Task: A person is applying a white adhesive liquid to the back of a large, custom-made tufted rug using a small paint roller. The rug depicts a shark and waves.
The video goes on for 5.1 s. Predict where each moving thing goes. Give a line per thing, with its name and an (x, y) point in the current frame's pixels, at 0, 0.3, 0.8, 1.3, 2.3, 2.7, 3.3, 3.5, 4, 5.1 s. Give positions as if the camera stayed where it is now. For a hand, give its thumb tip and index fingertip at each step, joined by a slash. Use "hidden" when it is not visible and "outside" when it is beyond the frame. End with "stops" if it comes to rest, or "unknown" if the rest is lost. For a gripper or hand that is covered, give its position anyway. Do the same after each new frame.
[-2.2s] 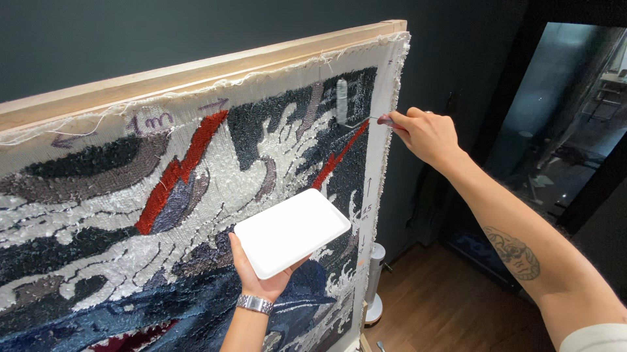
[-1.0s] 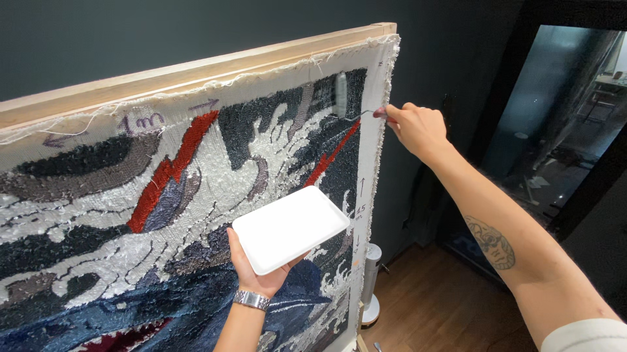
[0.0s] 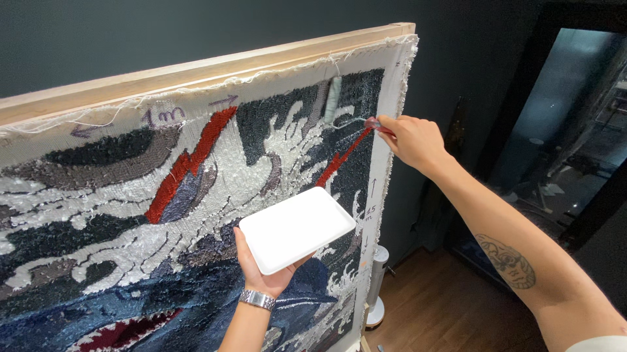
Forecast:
small paint roller with red handle: (362, 120) (360, 118) (364, 120) (356, 114) (350, 131) (353, 129) (356, 123) (360, 131) (366, 137) (379, 113)
right hand: (380, 133)/(386, 127) (380, 132)/(385, 126) (378, 137)/(385, 140) (365, 133)/(367, 125) (355, 150)/(352, 152) (358, 145)/(355, 149) (363, 141)/(368, 132) (373, 148)/(385, 156) (380, 154)/(384, 151) (382, 128)/(382, 141)

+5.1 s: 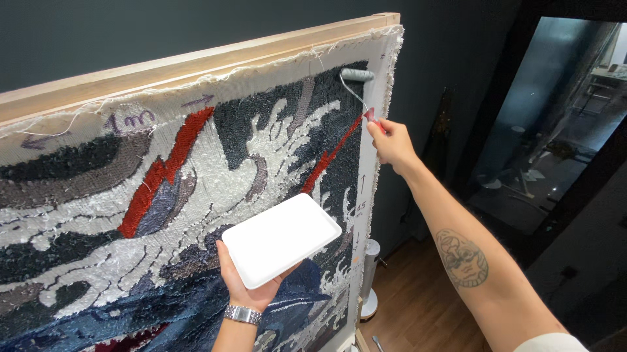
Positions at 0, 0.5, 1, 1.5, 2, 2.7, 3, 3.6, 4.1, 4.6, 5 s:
white rectangular tray: (280, 240) (286, 235) (294, 226) (308, 224) (306, 229) (298, 226) (297, 225) (300, 225) (310, 227) (306, 232) (297, 247)
small paint roller with red handle: (366, 108) (360, 135) (367, 174) (340, 199) (320, 215) (349, 192) (357, 191) (360, 202) (369, 164) (360, 160) (360, 192)
left hand: (216, 243)/(261, 222) (222, 237)/(269, 216) (233, 218)/(276, 209) (247, 217)/(294, 207) (245, 217)/(294, 208) (240, 210)/(288, 203) (239, 209)/(286, 204) (241, 215)/(283, 208) (250, 217)/(293, 212) (248, 226)/(288, 218) (238, 241)/(277, 233)
right hand: (370, 123)/(371, 136) (365, 150)/(360, 155) (379, 185)/(381, 182) (361, 195)/(377, 199) (335, 214)/(357, 212) (375, 197)/(378, 222) (378, 213)/(376, 223) (378, 221)/(375, 233) (380, 178)/(379, 189) (369, 173)/(368, 184) (370, 206)/(369, 217)

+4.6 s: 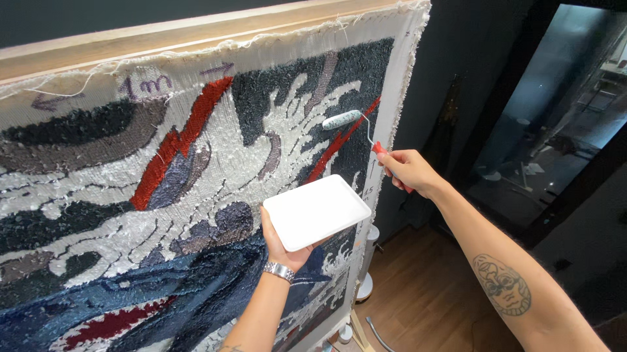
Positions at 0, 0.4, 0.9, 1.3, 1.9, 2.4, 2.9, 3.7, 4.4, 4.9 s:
white rectangular tray: (315, 212) (306, 227) (298, 232) (301, 231) (305, 230) (305, 227) (305, 225) (300, 223) (298, 223) (293, 224)
small paint roller with red handle: (372, 142) (370, 175) (362, 185) (375, 170) (384, 165) (384, 158) (381, 149) (381, 119) (381, 112) (372, 132)
left hand: (258, 203)/(297, 198) (248, 218)/(286, 212) (242, 224)/(279, 220) (243, 224)/(282, 218) (247, 222)/(286, 216) (247, 220)/(286, 212) (248, 222)/(289, 207) (243, 221)/(284, 205) (237, 221)/(281, 205) (233, 223)/(277, 208)
right hand: (381, 156)/(379, 166) (379, 189)/(377, 200) (368, 195)/(369, 207) (381, 180)/(379, 192) (388, 177)/(383, 189) (389, 170)/(382, 182) (384, 158)/(380, 172) (381, 129)/(375, 142) (380, 122)/(373, 138) (372, 143)/(369, 159)

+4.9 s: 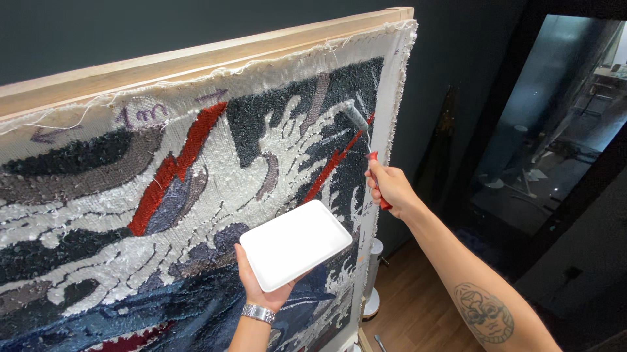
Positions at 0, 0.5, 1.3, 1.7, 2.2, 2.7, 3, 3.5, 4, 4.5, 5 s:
small paint roller with red handle: (370, 150) (372, 159) (357, 195) (366, 153) (360, 152) (356, 175) (374, 117) (372, 121) (378, 110) (384, 102) (386, 98)
left hand: (234, 246)/(278, 229) (234, 247)/(278, 229) (234, 252)/(278, 234) (232, 253)/(276, 234) (228, 255)/(274, 235) (225, 252)/(270, 232) (226, 252)/(271, 233) (227, 249)/(269, 229) (231, 245)/(273, 227) (227, 246)/(268, 228) (225, 250)/(264, 230)
right hand: (370, 161)/(369, 177) (374, 170)/(371, 188) (359, 208)/(373, 223) (367, 167)/(377, 184) (360, 168)/(367, 184) (357, 190)/(369, 205) (371, 129)/(368, 147) (369, 130)/(367, 144) (375, 120)/(373, 139) (382, 118)/(387, 134) (385, 113)/(391, 129)

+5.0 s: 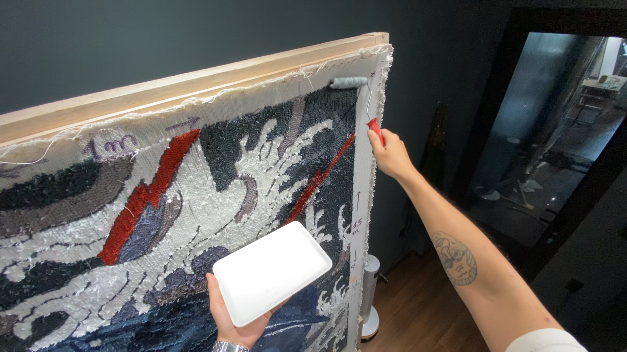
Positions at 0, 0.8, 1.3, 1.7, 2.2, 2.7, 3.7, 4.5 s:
white rectangular tray: (271, 273) (277, 266) (276, 268) (275, 270) (283, 266) (286, 264) (277, 268) (266, 270)
small paint roller with red handle: (369, 117) (373, 132) (374, 136) (371, 141) (365, 129) (362, 121) (344, 135) (333, 140)
left hand: (206, 275)/(249, 252) (213, 267)/(257, 247) (211, 271)/(257, 249) (210, 273)/(255, 252) (220, 268)/(264, 248) (221, 266)/(265, 246) (211, 272)/(259, 251) (198, 275)/(242, 250)
right hand: (369, 132)/(376, 147) (375, 146)/(385, 160) (376, 151)/(386, 165) (374, 157)/(384, 170) (367, 146)/(376, 158) (363, 137)/(372, 153) (346, 153)/(350, 165) (336, 147)/(340, 164)

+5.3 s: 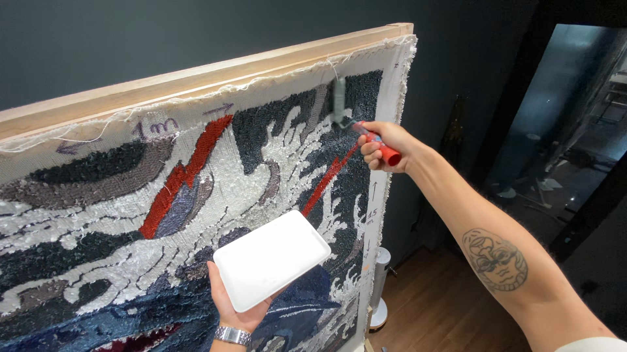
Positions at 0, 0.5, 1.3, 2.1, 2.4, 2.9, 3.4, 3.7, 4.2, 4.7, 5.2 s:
white rectangular tray: (270, 260) (276, 256) (281, 257) (280, 257) (283, 258) (283, 257) (285, 255) (280, 257) (280, 260) stops
small paint roller with red handle: (353, 123) (326, 138) (354, 129) (362, 122) (345, 130) (314, 154) (368, 147) (368, 147) (334, 183) (375, 152) (326, 171)
left hand: (206, 264)/(251, 243) (214, 257)/(254, 237) (218, 258)/(260, 238) (216, 260)/(261, 240) (219, 260)/(261, 240) (222, 257)/(259, 237) (224, 253)/(264, 235) (218, 256)/(258, 235) (218, 257)/(260, 237) (212, 266)/(257, 244) (213, 266)/(258, 244)
right hand: (360, 125)/(366, 138) (337, 141)/(343, 158) (361, 130)/(364, 147) (370, 123)/(375, 138) (354, 133)/(359, 149) (327, 157)/(333, 176) (378, 159)/(373, 170) (380, 164)/(380, 165) (341, 184)/(344, 196) (380, 153)/(388, 170) (348, 178)/(347, 189)

